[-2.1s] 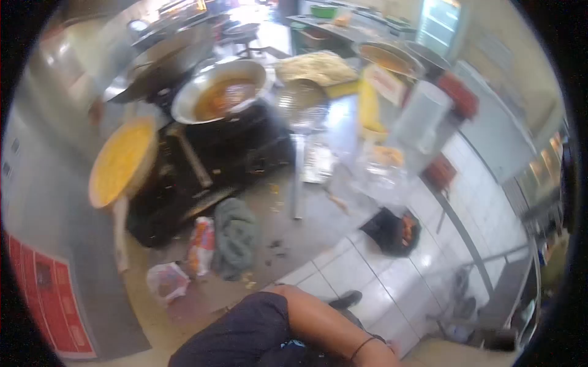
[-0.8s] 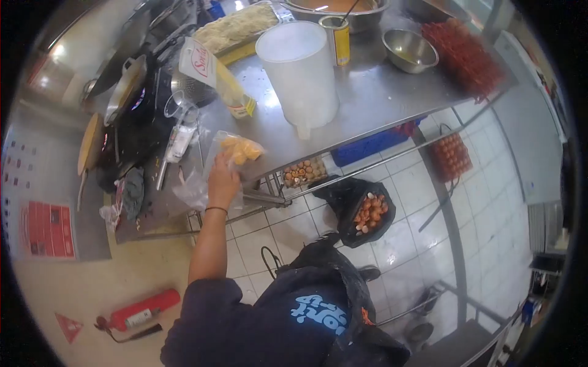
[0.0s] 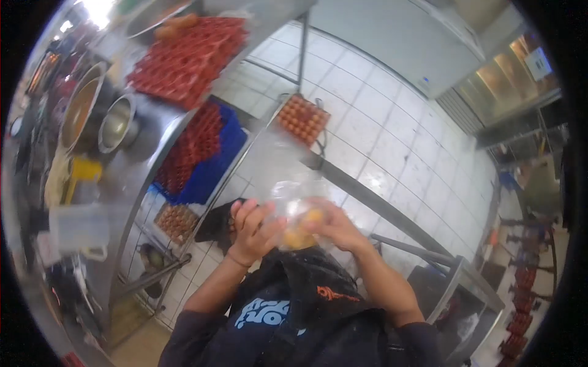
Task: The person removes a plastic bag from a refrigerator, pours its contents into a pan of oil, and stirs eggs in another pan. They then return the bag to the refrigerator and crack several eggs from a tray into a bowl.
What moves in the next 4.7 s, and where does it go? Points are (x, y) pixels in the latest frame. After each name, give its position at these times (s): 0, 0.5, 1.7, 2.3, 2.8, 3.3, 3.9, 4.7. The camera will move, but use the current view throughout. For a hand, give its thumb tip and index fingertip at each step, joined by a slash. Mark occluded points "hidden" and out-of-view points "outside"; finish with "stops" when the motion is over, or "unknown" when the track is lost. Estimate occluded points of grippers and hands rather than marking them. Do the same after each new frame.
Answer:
clear plastic bag of yellow food pieces: (292, 202) (447, 115) outside outside outside outside outside (127, 12)
left hand: (282, 224)/(281, 217) (433, 115)/(434, 98) outside outside outside outside outside (128, 10)/(127, 12)
right hand: (311, 229)/(308, 204) (433, 139)/(431, 134) outside outside outside outside outside outside

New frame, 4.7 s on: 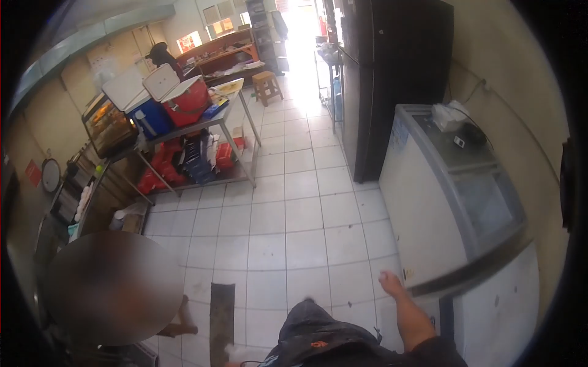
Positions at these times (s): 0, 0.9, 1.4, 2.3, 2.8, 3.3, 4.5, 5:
clear plastic bag of yellow food pieces: (243, 354) (275, 143) (260, 135) (320, 64) (323, 44) (364, 3) hidden hidden
black upper refrigerator door: (356, 28) (356, 28) (356, 28) (343, 41) (316, 35) (311, 27) stops
left hand: (245, 358)/(240, 359) (268, 144)/(267, 147) (258, 134)/(255, 137) (317, 63)/(318, 65) (323, 43)/(324, 45) outside/(369, 1) (303, 26)/(301, 26) unknown
right hand: (379, 282)/(382, 275) (348, 151)/(350, 153) (325, 81)/(326, 82) (322, 40)/(324, 38) (308, 50)/(310, 49) (311, 55)/(313, 55) (295, 61)/(297, 63) unknown

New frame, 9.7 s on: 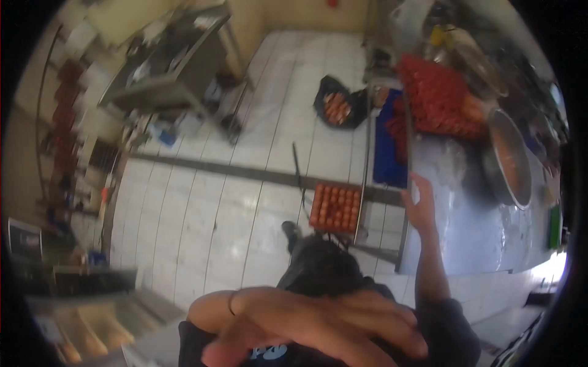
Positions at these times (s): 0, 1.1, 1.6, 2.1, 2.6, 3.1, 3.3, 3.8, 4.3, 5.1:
brown egg: hidden (461, 68) (473, 80) (453, 39) (440, 32) (447, 28) (446, 30) (444, 30) (381, 26) hidden
brown egg: hidden (461, 79) (475, 99) (459, 48) (441, 18) (453, 35) (450, 37) (454, 38) (458, 40) (462, 66)
left hand: (195, 364)/outside outside (470, 85)/(473, 88) (452, 38)/(461, 48) (438, 31)/(442, 39) (446, 28)/(449, 37) (444, 28)/(448, 37) (438, 34)/(449, 34) (378, 27)/(386, 31) (476, 93)/(484, 96)
right hand: (406, 191)/(412, 174) (451, 86)/(468, 87) (471, 99)/(481, 112) (453, 47)/(468, 65) (435, 22)/(450, 24) (453, 34)/(460, 42) (445, 35)/(452, 38) (445, 39)/(449, 31) (459, 36)/(472, 51) (455, 64)/(468, 84)

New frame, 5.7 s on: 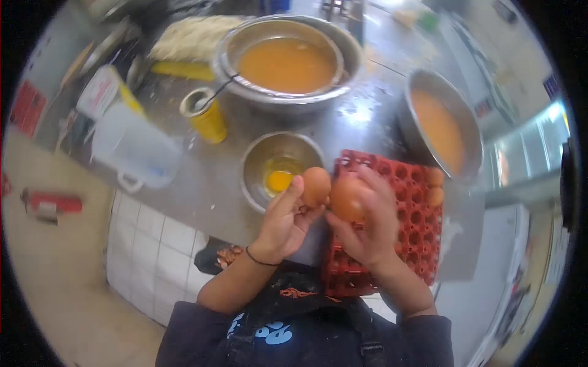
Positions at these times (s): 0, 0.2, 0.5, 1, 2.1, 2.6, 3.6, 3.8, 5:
translucent plastic pitcher: (136, 149) (136, 149) (136, 149) (136, 149) (136, 149) (131, 152) (158, 174) stops
small steel bowl: (283, 171) (283, 171) (283, 171) (283, 171) (283, 171) (283, 171) (283, 171) (281, 175) (272, 210)
brown egg: (349, 198) (285, 185) (302, 159) (284, 162) hidden hidden hidden hidden hidden
brown egg: (315, 185) (275, 179) (254, 189) (258, 177) (144, 234) (129, 199) hidden hidden (275, 211)
brown egg: (435, 196) (435, 196) (435, 196) (435, 196) (435, 192) (434, 194) (345, 163) (312, 158) (293, 231)
left hand: (294, 176)/(316, 176) (253, 174)/(277, 172) (258, 175)/(267, 155) (277, 177)/(272, 148) (149, 226)/(133, 212) (113, 182)/(124, 183) (228, 239)/(222, 227) (245, 195)/(245, 194) (249, 206)/(276, 201)
right hand: (330, 217)/(357, 186) (283, 201)/(290, 169) (311, 155)/(303, 146) (293, 180)/(295, 148) (431, 191)/(442, 179) (431, 194)/(441, 181) (345, 143)/(333, 137) (303, 149)/(314, 158) (288, 247)/(292, 217)

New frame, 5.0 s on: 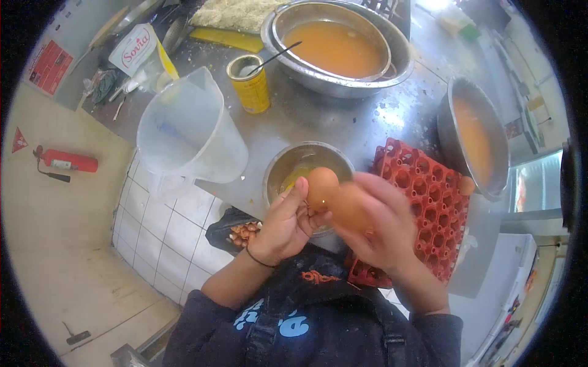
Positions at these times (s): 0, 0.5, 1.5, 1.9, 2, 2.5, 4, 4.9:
brown egg: (322, 187) (287, 201) (238, 244) (226, 255) (244, 248) (327, 186) (278, 197) hidden
brown egg: (352, 207) (341, 180) (223, 243) hidden hidden hidden hidden hidden
brown egg: (467, 185) (467, 185) (465, 185) (465, 185) (467, 187) (391, 216) (308, 181) hidden
left hand: (297, 177)/(324, 177) (297, 197)/(299, 170) (220, 265)/(212, 248) (232, 267)/(235, 249) (249, 260)/(257, 234) (310, 177)/(329, 176) (295, 193)/(298, 167) (224, 285)/(215, 273)
right hand: (337, 226)/(356, 192) (349, 186)/(350, 157) (452, 183)/(453, 161) (466, 190)/(461, 172) (467, 190)/(465, 175) (374, 232)/(409, 197) (324, 196)/(318, 167) (452, 242)/(461, 238)

